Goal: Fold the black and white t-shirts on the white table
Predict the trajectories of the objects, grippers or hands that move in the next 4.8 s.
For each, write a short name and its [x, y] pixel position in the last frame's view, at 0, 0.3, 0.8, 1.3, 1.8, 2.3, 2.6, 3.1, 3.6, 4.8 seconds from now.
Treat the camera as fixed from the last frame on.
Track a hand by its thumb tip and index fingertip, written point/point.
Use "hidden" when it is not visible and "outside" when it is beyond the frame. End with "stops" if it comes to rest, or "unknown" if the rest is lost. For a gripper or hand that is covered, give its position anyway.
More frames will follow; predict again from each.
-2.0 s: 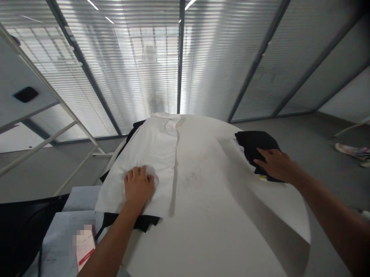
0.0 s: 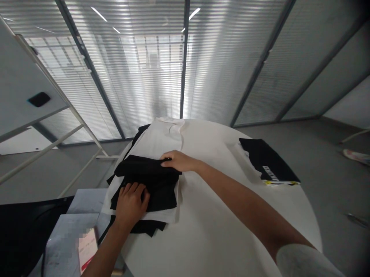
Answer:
plain black t-shirt: [148, 182] [149, 175] [148, 177] [150, 168] [154, 162] [155, 163] [155, 163] [153, 162] [154, 164] [165, 138]
left hand: [145, 191]/[145, 193] [142, 191]/[139, 197] [152, 176]/[152, 174] [151, 176]/[151, 174] [150, 175]/[151, 174] [150, 175]/[151, 174] [150, 175]/[151, 174] [150, 176]/[151, 173] [151, 178]/[152, 175] [159, 169]/[159, 161]
right hand: [162, 165]/[159, 164] [174, 142]/[172, 139] [164, 161]/[163, 161] [172, 157]/[169, 156] [179, 123]/[176, 109] [177, 145]/[176, 143] [183, 138]/[185, 132] [176, 137]/[167, 126] [177, 138]/[178, 134] unknown

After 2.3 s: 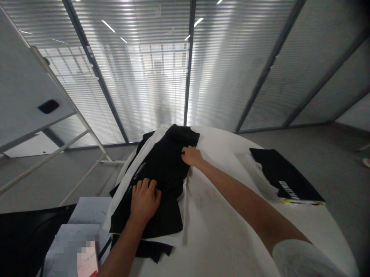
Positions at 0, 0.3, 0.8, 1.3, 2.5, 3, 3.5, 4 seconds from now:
plain black t-shirt: [161, 175] [161, 175] [159, 175] [159, 177] [175, 223] stops
black t-shirt with yellow and white print: [286, 177] [286, 177] [286, 177] [286, 177] hidden [189, 178] [156, 194] [154, 196]
left hand: [156, 189]/[156, 187] [156, 188]/[156, 187] [155, 189]/[157, 187] [156, 192]/[157, 188] [166, 183]/[165, 174] [166, 172]/[164, 160] [132, 190]/[123, 177] [141, 179]/[136, 169]
right hand: [183, 154]/[182, 152] [189, 147]/[192, 140] [183, 146]/[173, 134] [183, 147]/[184, 143] unknown

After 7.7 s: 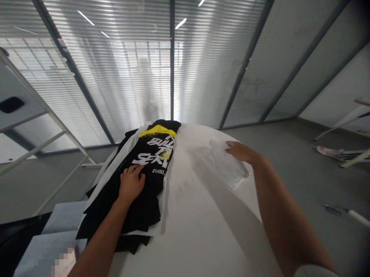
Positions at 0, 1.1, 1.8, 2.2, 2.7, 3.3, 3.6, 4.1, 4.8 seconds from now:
white t-shirt: [228, 163] [139, 175] [135, 188] [137, 181] [136, 185] [135, 183] [136, 181] [135, 183] [137, 172]
left hand: [141, 173]/[144, 165] [104, 177]/[107, 170] [129, 184]/[127, 175] [131, 185]/[132, 178] [144, 166]/[143, 162] [135, 158]/[131, 151] [131, 155]/[127, 151] [130, 155]/[130, 150] [139, 163]/[141, 154]
right hand: [226, 150]/[221, 147] [156, 143]/[152, 141] [151, 169]/[148, 169] [169, 144]/[169, 142] [160, 155]/[160, 152] [160, 145]/[159, 143] [155, 156]/[149, 145] [155, 155]/[150, 154] [168, 119]/[166, 121]

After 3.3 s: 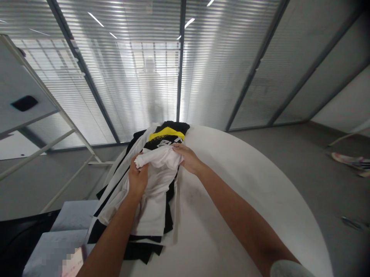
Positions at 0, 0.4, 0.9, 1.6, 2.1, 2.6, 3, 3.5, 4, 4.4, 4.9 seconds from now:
white t-shirt: [149, 189] [150, 187] [148, 188] [150, 176] stops
left hand: [146, 161]/[143, 154] [143, 158]/[139, 154] [143, 159]/[142, 153] [150, 166]/[152, 158] [157, 172]/[159, 164] [184, 178]/[186, 168] [208, 201]/[205, 184] stops
right hand: [174, 149]/[172, 147] [168, 161]/[162, 149] [167, 159]/[161, 158] [180, 122]/[178, 123] [225, 184]/[219, 175] [231, 195]/[225, 185] [221, 198]/[218, 180] stops

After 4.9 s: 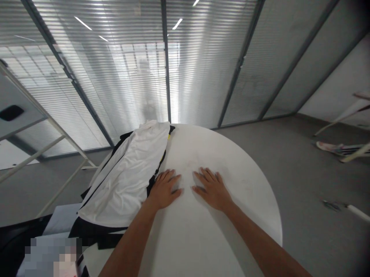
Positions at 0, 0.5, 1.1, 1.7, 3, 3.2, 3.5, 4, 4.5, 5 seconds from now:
white t-shirt: [128, 174] [128, 174] [128, 174] [128, 174] [133, 174] [133, 173] [127, 171] [141, 173] [173, 184] [175, 183]
left hand: [182, 190]/[181, 175] [181, 189]/[180, 175] [181, 190]/[181, 176] [181, 190]/[181, 176] [110, 184]/[100, 188] [109, 191]/[106, 193] [135, 182]/[136, 181] [197, 182]/[201, 178] [155, 209]/[160, 207] [162, 216]/[167, 218]
right hand: [195, 187]/[195, 172] [194, 187]/[194, 173] [194, 187]/[195, 173] [195, 187]/[196, 173] [208, 183]/[202, 181] [209, 183]/[202, 181] [205, 185]/[200, 180] [196, 191]/[192, 187] [242, 209]/[240, 215] [212, 190]/[204, 183]

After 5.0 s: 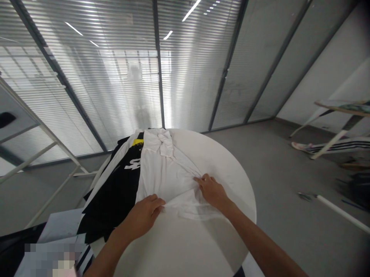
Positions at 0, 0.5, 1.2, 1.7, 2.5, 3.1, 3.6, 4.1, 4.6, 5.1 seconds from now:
white t-shirt: [171, 181] [186, 209] [180, 207] [179, 202] [186, 198] [182, 199] [181, 198] [176, 196] [183, 196] [183, 196]
left hand: [161, 206]/[166, 209] [166, 202]/[169, 201] [168, 180]/[168, 179] [168, 179]/[170, 172] [166, 178]/[169, 172] [165, 175]/[167, 167] [166, 166]/[166, 165] [135, 161]/[132, 159] [176, 170]/[177, 163] [172, 166]/[170, 167]
right hand: [201, 185]/[195, 179] [208, 185]/[209, 189] [183, 175]/[187, 173] [173, 168]/[180, 163] [222, 153]/[231, 150] [185, 161]/[185, 158] [186, 162]/[185, 158] [187, 162]/[185, 158] [194, 158]/[193, 155] [208, 154]/[206, 152]

